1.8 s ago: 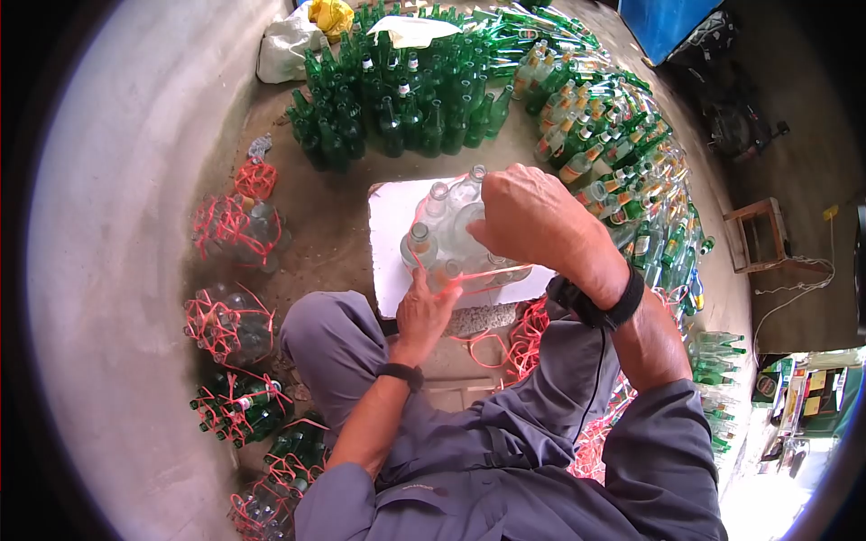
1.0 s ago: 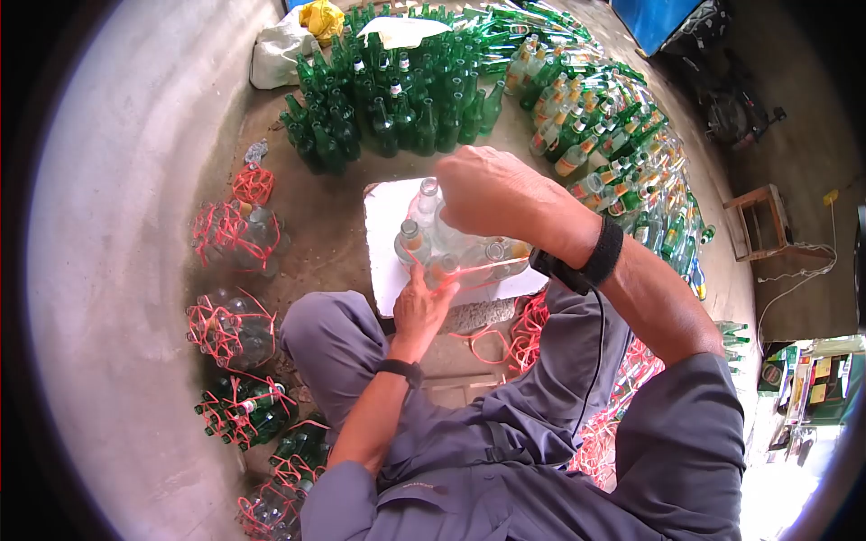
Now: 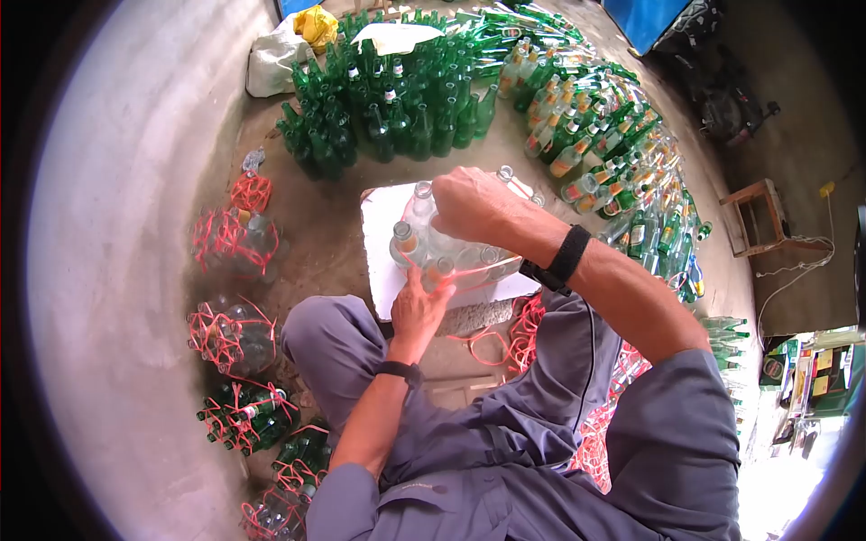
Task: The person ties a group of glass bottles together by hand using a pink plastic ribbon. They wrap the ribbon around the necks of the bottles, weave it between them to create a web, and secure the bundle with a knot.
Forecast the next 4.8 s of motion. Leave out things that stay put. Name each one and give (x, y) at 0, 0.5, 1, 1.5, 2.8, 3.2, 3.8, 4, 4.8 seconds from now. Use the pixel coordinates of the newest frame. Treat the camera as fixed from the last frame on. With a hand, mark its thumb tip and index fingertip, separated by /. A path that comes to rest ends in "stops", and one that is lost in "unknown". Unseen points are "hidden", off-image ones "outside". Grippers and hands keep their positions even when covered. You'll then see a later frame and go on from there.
pink plastic ribbon: (470, 270) (465, 275) (464, 272) (450, 274) (471, 271) (472, 271) (465, 274) (465, 274) (471, 271)
left hand: (449, 290)/(422, 275) (450, 291)/(421, 276) (450, 289)/(419, 271) (441, 296)/(416, 278) (453, 281)/(449, 265) (456, 270)/(452, 257) stops
right hand: (455, 214)/(456, 212) (444, 232)/(463, 224) (436, 235)/(450, 229) (444, 233)/(455, 216) (436, 300)/(432, 297) (446, 293)/(440, 292) (470, 288)/(468, 296) (472, 289)/(470, 296) (491, 245)/(501, 248)

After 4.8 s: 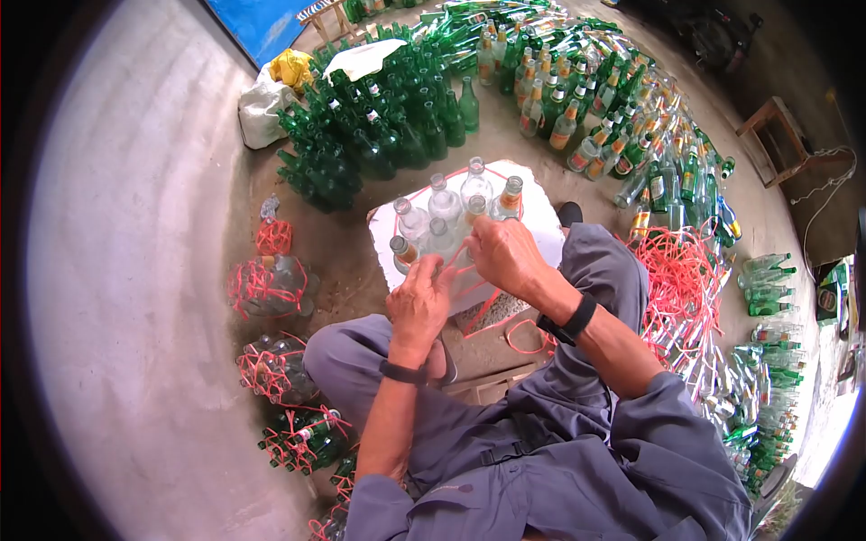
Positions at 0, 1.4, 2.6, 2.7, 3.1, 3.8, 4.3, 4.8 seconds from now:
bundle of clear glass bottles: (455, 231) (467, 225) (485, 210) (484, 206) (486, 215) stops
pink plastic ribbon: (459, 270) (492, 251) (512, 243) (511, 241) (489, 249) (472, 243) (476, 245) (491, 256)
left hand: (449, 270)/(439, 265) (480, 258)/(471, 242) (508, 261)/(516, 238) (507, 258)/(510, 238) (481, 242)/(473, 231) (429, 230)/(426, 221) (424, 211)/(430, 209) (488, 256)/(476, 227)
right hand: (471, 241)/(483, 241) (496, 253)/(500, 256) (492, 259)/(498, 271) (492, 258)/(499, 273) (490, 255)/(498, 270) (496, 252)/(494, 255) (508, 254)/(509, 264) (518, 266)/(524, 280)

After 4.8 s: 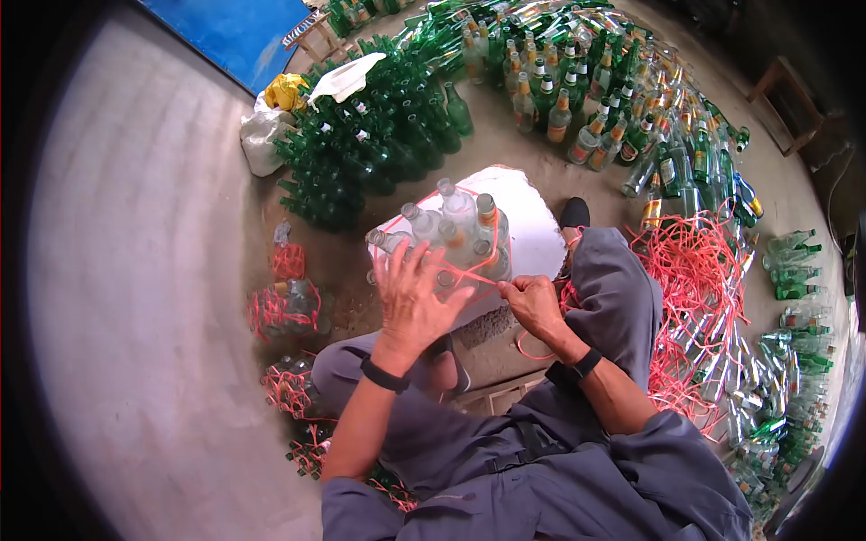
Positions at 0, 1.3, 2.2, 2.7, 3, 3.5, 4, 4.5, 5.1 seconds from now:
pink plastic ribbon: (474, 276) (478, 275) (486, 259) (490, 238) (491, 232) (488, 234) (481, 235) (472, 240) (466, 236)
left hand: (457, 285)/(441, 256) (456, 287)/(447, 263) (458, 283)/(448, 261) (472, 270)/(465, 239) (476, 254)/(476, 204) (471, 252)/(480, 191) (466, 252)/(473, 210) (448, 241)/(449, 221) (436, 211)/(437, 208)
right hand: (501, 284)/(511, 297) (527, 282)/(547, 287) (507, 232)/(518, 236) (498, 237)/(507, 243) (490, 242)/(506, 248) (490, 241)/(503, 247) (482, 239)/(501, 247) (490, 239)/(495, 242) (492, 235)/(491, 241)

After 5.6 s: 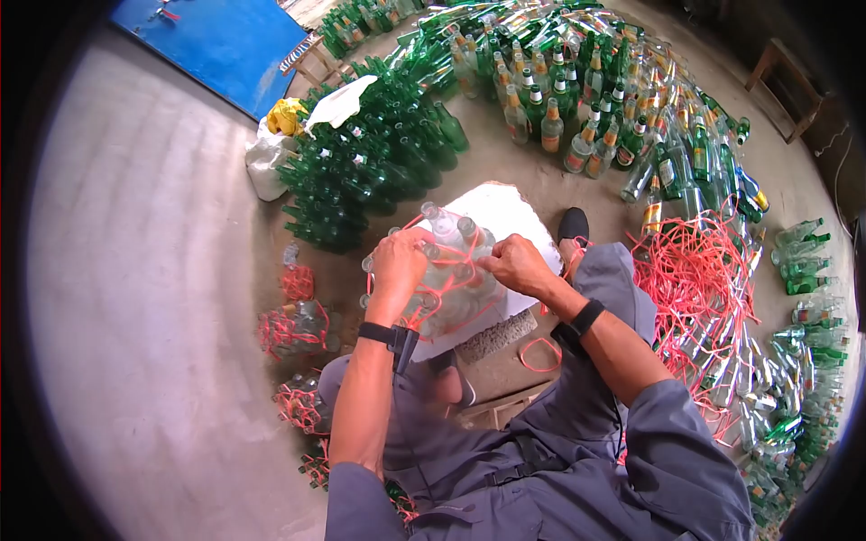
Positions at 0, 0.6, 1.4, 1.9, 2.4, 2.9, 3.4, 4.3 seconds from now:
bundle of clear glass bottles: (437, 275) (437, 275) (437, 275) (439, 267) (433, 268) (423, 272) (419, 273) (429, 277)
pink plastic ribbon: (455, 261) (468, 257) (459, 258) (468, 255) (471, 250) (454, 250) (466, 248) (444, 291)
left hand: (415, 244)/(425, 239) (445, 266)/(445, 257) (435, 256)/(430, 234) (432, 278)/(442, 239) (435, 278)/(443, 244) (443, 276)/(438, 244) (435, 282)/(436, 241) (428, 324)/(376, 307)
right hand: (481, 264)/(495, 270) (481, 255)/(496, 261) (482, 253)/(495, 257) (489, 245)/(500, 253) (492, 243)/(510, 244) (460, 222)/(467, 222) (454, 219)/(463, 215) (465, 212)/(470, 229)

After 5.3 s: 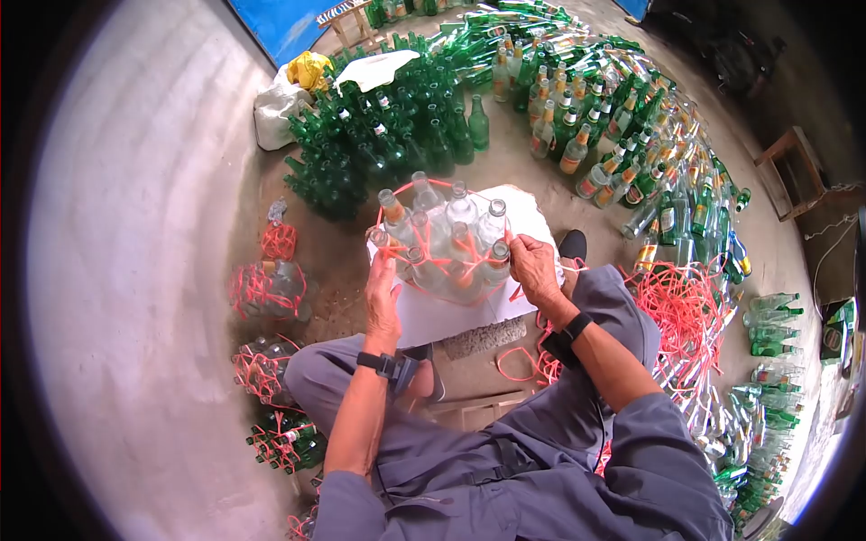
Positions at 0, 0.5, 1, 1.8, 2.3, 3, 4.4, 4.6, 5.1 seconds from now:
bundle of clear glass bottles: (444, 243) (448, 238) (456, 238) (459, 231) (466, 230) (464, 236) (464, 236) (464, 236) (458, 233)
pink plastic ribbon: (447, 264) (454, 273) (459, 274) (501, 261) (497, 257) (475, 256) (482, 254) (492, 256) (507, 252)
left hand: (390, 262)/(386, 247) (387, 223)/(395, 219) (437, 284)/(432, 267) (498, 265)/(502, 246) (501, 257)/(498, 251) (450, 249)/(456, 238) (443, 230)/(451, 218) (481, 261)/(472, 218) (494, 278)/(490, 234)
right hand: (508, 234)/(507, 255) (497, 257)/(488, 269) (501, 273)/(496, 271) (493, 264)/(492, 274) (488, 266)/(499, 279) (496, 263)/(499, 273) (514, 261)/(511, 269) (514, 263)/(513, 273) (523, 253)/(529, 258)

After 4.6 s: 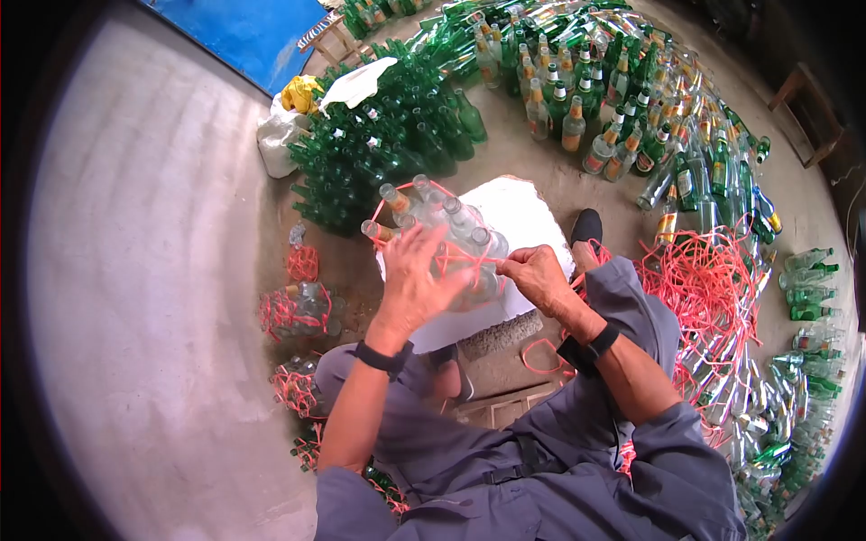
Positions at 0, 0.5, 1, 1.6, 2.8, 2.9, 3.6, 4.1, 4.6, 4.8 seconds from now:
pink plastic ribbon: (476, 261) (489, 255) (487, 255) (469, 249) (457, 253) (456, 252) (452, 261) (437, 288) stops
left hand: (459, 270)/(444, 228) (479, 283)/(467, 240) (476, 284)/(460, 240) (473, 283)/(454, 241) (431, 276)/(381, 254) (434, 272)/(381, 252) (412, 274)/(382, 229) (402, 273)/(373, 243) (420, 292)/(370, 269) (413, 288)/(368, 255)
right hand: (499, 265)/(502, 274) (504, 255)/(514, 258) (504, 258)/(522, 260) (471, 221)/(483, 218) (484, 217)/(489, 233) (484, 216)/(487, 231) (484, 242)/(491, 251) (466, 272)/(464, 282) (464, 274)/(461, 284) (453, 279)/(452, 288)

